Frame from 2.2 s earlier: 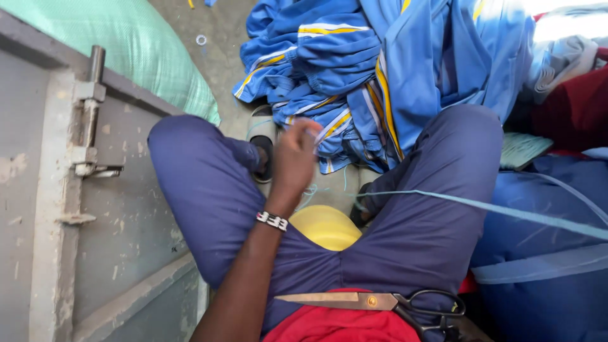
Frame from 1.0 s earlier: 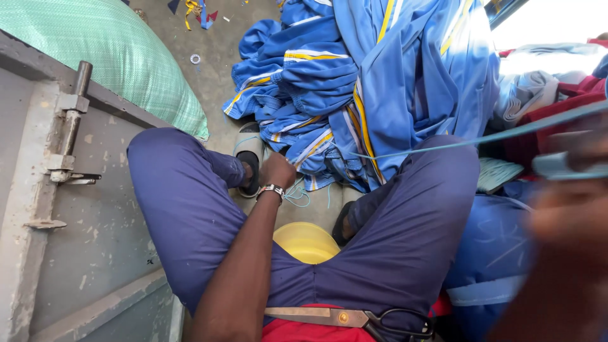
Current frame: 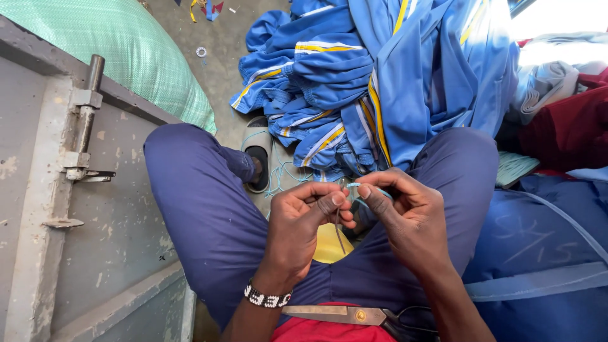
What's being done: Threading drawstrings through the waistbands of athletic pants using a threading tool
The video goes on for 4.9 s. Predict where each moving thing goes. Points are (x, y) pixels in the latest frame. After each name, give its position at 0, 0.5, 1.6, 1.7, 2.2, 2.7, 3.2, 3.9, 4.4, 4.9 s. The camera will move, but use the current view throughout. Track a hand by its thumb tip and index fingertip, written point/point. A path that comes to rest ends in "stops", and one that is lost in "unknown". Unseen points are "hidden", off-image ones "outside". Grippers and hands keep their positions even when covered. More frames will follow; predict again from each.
light blue drawstring: (355, 193) (354, 204) (355, 207) (358, 208) (368, 219) (345, 210) (402, 189) (439, 174) hidden hidden
thin metal threading tool: (339, 236) (344, 249) (347, 258) (348, 263) (347, 270) (341, 224) (384, 194) (444, 151) hidden hidden
blue athletic pants with yellow and white stripes: (401, 90) (401, 90) (401, 90) (401, 90) (401, 90) (401, 90) (401, 90) (411, 85) (395, 106) (310, 107)
left hand: (344, 194)/(345, 191) (357, 210)/(349, 209) (363, 220)/(351, 218) (366, 221)/(355, 219) (374, 230)/(360, 218) (359, 219)/(356, 204) (347, 201)/(354, 194) (405, 85)/(377, 84) (350, 140)/(350, 137) (316, 167)/(312, 158)
right hand: (363, 188)/(359, 182) (359, 197)/(356, 203) (363, 209)/(356, 208) (362, 209)/(357, 209) (370, 217)/(366, 218) (360, 209)/(358, 216) (483, 178)/(475, 178) (489, 151)/(473, 190) (394, 135)/(423, 129) (295, 105)/(315, 105)

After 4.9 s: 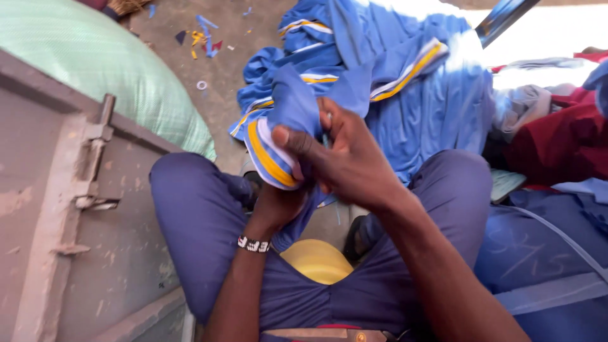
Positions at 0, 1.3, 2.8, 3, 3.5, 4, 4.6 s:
light blue drawstring: hidden (369, 204) (368, 210) (362, 211) (393, 195) (392, 206) hidden
thin metal threading tool: hidden (415, 124) (374, 154) (363, 156) (434, 142) (428, 118) (351, 197)
blue athletic pants with yellow and white stripes: (299, 133) (326, 193) (289, 190) (293, 188) (299, 201) (320, 232) (312, 231)
left hand: (310, 187)/(306, 179) (352, 237)/(342, 162) (369, 198)/(371, 182) (364, 198)/(364, 198) (337, 219)/(351, 172) (315, 239)/(330, 184) (305, 228)/(320, 199)
right hand: (285, 133)/(303, 131) (385, 141)/(411, 165) (379, 179)/(364, 192) (369, 183)/(358, 203) (397, 183)/(421, 198) (384, 153)/(419, 173) (392, 189)/(421, 219)

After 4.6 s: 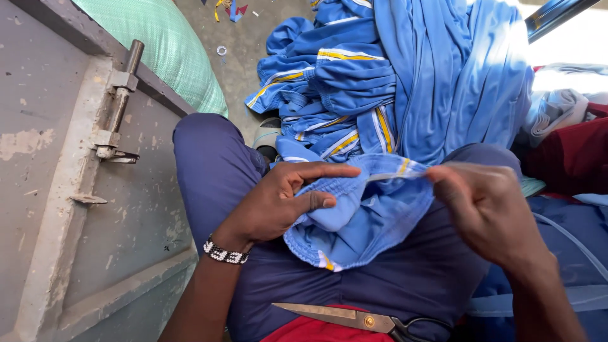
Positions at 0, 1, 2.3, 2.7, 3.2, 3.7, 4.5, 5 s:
thin metal threading tool: (389, 176) (368, 192) (391, 183) hidden hidden hidden hidden hidden
blue athletic pants with yellow and white stripes: (351, 204) (350, 209) (343, 204) (356, 202) (351, 204) (356, 204) (353, 189) (355, 198)
left hand: (341, 201)/(358, 174) (367, 213)/(388, 183) (349, 185)/(348, 179) (344, 185)/(357, 171) (354, 186)/(355, 185) (355, 201)/(353, 199) (306, 150)/(261, 177) (349, 184)/(346, 175)
right hand: (438, 171)/(462, 206) (383, 186)/(402, 206) (364, 180)/(366, 176) (368, 174)/(371, 170) (367, 180)/(362, 167) (383, 179)/(393, 186) (436, 170)/(441, 191) (367, 171)/(382, 174)

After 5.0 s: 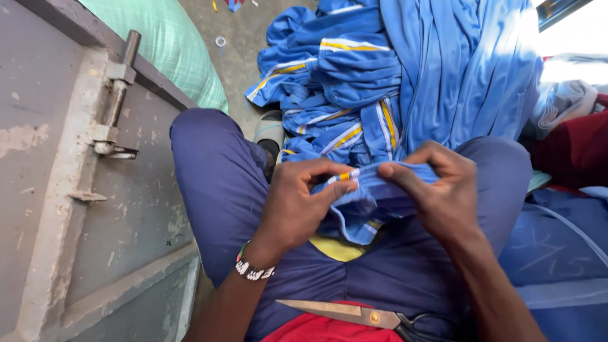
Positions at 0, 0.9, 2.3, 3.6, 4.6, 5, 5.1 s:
blue athletic pants with yellow and white stripes: (366, 198) (352, 196) (366, 185) (351, 199) (364, 203) (375, 180) (357, 181)
left hand: (360, 183)/(357, 174) (363, 189)/(367, 188) (322, 165)/(282, 189) (361, 178)/(364, 187) (371, 179)/(350, 203) (326, 160)/(296, 185) (340, 157)/(317, 193)
right hand: (379, 170)/(393, 173) (357, 195)/(360, 174) (489, 169)/(484, 176) (363, 181)/(359, 160) (429, 157)/(368, 180) (461, 152)/(458, 162) (412, 171)/(427, 171)

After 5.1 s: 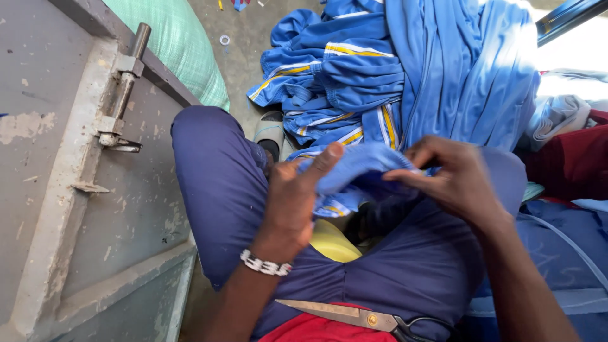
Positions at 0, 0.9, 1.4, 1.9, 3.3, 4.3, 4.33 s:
blue athletic pants with yellow and white stripes: (356, 176) (373, 189) (357, 179) (352, 197) (387, 166) (369, 174) (368, 174)
left hand: (341, 150)/(317, 185) (356, 162)/(355, 160) (318, 160)/(327, 151) (332, 175)/(339, 162) (333, 147)/(289, 178) (348, 160)/(343, 151) (346, 164)/(339, 156)
right hand: (410, 168)/(424, 168) (376, 164)/(401, 159) (397, 144)/(403, 146) (366, 167)/(373, 150) (491, 109)/(480, 114) (373, 140)/(392, 149) (375, 138)/(398, 149)

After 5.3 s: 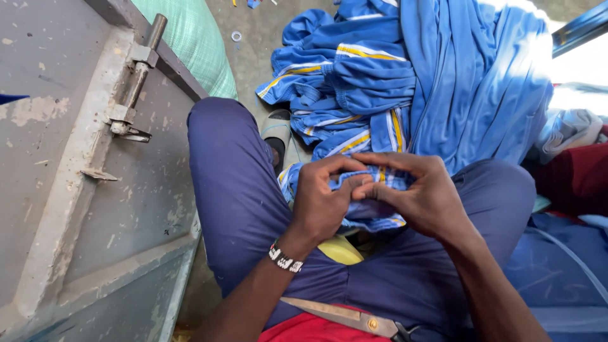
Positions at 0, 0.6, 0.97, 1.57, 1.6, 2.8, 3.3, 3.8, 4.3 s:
blue athletic pants with yellow and white stripes: (361, 195) (360, 201) (366, 199) (373, 174) (367, 170) (378, 194) (378, 201) (377, 189) (340, 200)
left hand: (365, 176)/(370, 170) (366, 193)/(370, 197) (371, 175)/(350, 211) (339, 149)/(314, 180) (347, 149)/(340, 172) (356, 173)/(369, 160) (372, 177)/(379, 185) (372, 157)/(365, 125) (380, 160)/(383, 192)
right hand: (361, 185)/(360, 156) (386, 170)/(403, 176) (436, 167)/(375, 175) (442, 164)/(445, 158) (412, 180)/(420, 165) (378, 167)/(375, 152) (407, 167)/(418, 170) (405, 148)/(403, 158) (402, 162)/(373, 152)

